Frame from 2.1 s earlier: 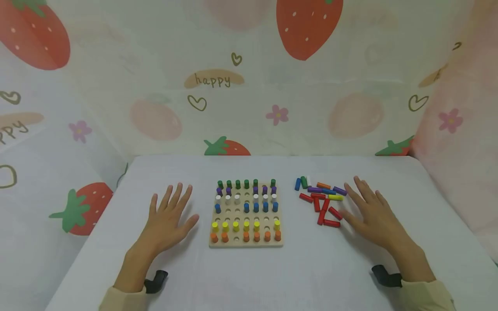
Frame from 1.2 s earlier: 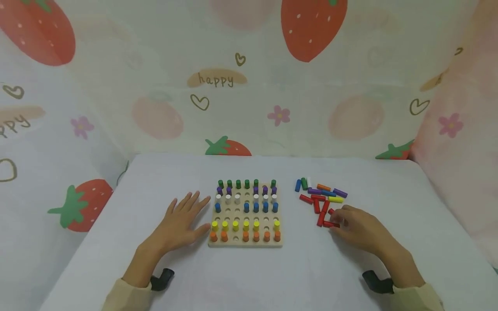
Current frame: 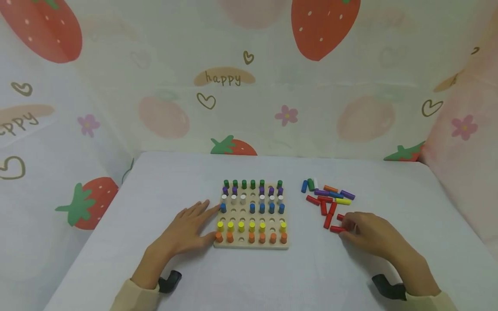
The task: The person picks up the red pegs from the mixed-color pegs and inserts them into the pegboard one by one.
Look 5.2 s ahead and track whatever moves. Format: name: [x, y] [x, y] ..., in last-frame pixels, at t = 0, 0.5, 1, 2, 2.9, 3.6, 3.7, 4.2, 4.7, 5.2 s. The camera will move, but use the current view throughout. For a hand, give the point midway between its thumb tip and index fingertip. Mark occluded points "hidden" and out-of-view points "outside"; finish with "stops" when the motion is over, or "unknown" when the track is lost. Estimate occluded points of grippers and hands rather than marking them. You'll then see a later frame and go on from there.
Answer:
red peg: [337, 229] [337, 228] [333, 228] [297, 216] [250, 211] [230, 209] [227, 210] [222, 215] stops
right hand: [331, 229] [332, 226] [326, 225] [288, 213] [244, 207] [224, 210] [222, 210] [216, 212] [215, 212] [224, 211]

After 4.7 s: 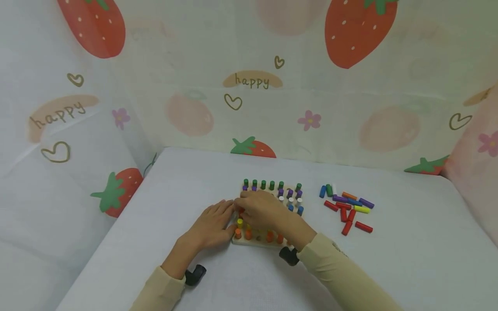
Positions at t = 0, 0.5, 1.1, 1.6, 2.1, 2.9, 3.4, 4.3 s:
right hand: [236, 209] [244, 209] [269, 212] [294, 215] [314, 219] [333, 224] [334, 229] [340, 233]

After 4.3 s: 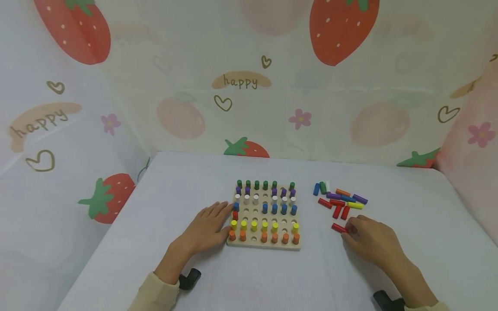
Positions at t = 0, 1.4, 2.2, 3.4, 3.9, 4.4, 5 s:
red peg: [339, 228] [325, 219] [297, 216] [265, 214] [252, 214] [246, 213] [245, 213]
right hand: [335, 230] [316, 218] [289, 214] [257, 213] [245, 212] [241, 212] [239, 212]

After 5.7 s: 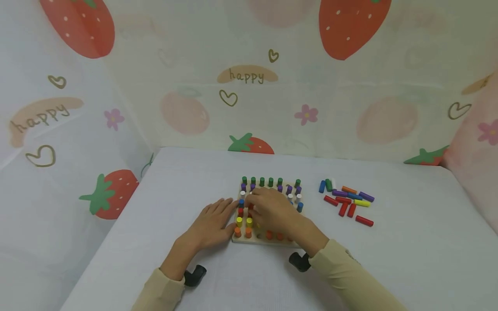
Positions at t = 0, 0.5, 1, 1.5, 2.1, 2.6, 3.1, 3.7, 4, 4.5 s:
right hand: [244, 207] [244, 209] [249, 208] [268, 209] [296, 212] [323, 212] [338, 216] [345, 220] [350, 222] [359, 225]

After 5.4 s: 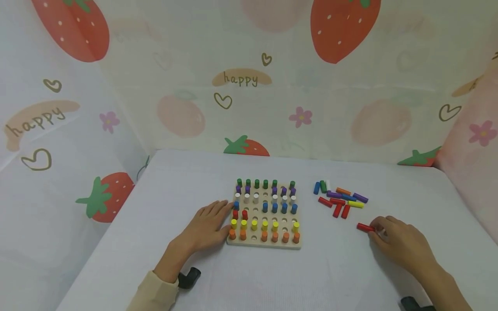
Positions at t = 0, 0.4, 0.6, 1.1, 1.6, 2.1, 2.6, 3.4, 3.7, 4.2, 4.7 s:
red peg: [365, 228] [362, 227] [362, 227] [355, 226] [342, 221] [325, 219] [306, 217] [285, 215] [277, 215] [267, 215] [257, 214]
right hand: [359, 228] [356, 226] [354, 225] [345, 223] [333, 219] [316, 216] [298, 214] [276, 213] [268, 213] [261, 213] [251, 213]

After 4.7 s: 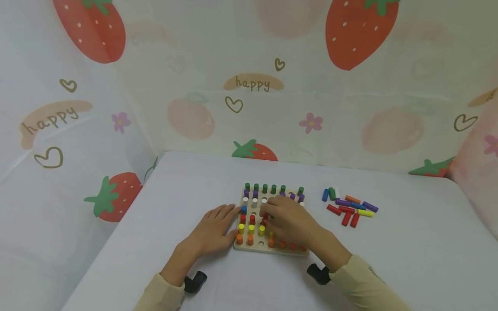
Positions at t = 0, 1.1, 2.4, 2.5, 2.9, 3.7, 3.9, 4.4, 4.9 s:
right hand: [259, 217] [271, 216] [325, 218] [329, 217] [343, 216] [348, 221] [350, 223] [355, 224] [351, 222]

